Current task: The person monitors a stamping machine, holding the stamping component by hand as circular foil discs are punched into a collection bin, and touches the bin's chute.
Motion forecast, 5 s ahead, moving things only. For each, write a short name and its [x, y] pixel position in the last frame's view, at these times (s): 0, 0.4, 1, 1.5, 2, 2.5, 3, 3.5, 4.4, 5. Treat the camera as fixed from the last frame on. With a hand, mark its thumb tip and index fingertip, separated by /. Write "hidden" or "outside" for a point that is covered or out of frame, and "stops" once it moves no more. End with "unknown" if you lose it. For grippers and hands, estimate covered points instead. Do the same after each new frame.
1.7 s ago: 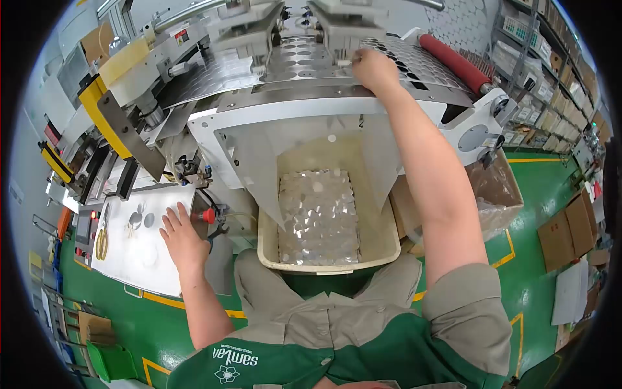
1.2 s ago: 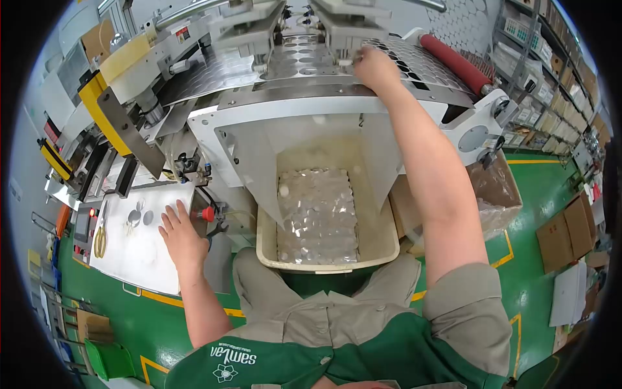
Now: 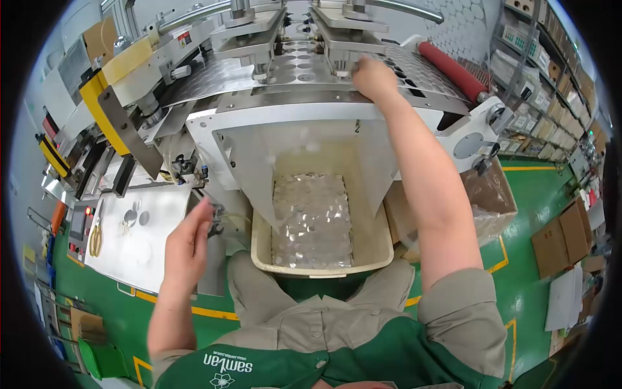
left hand: [205, 230]/[206, 201] [263, 228]/[266, 224] [254, 233]/[254, 228] [255, 226]/[259, 218] [257, 218]/[263, 212] [258, 220]/[258, 216] [257, 220]/[260, 215] stops
right hand: [358, 68]/[360, 66] [363, 57]/[365, 55] [359, 65]/[364, 58] [356, 68]/[361, 63] [358, 64]/[363, 62] [350, 67]/[355, 64] [356, 65]/[361, 64] [354, 67]/[357, 63] [361, 58]/[365, 48] [359, 62]/[364, 56]

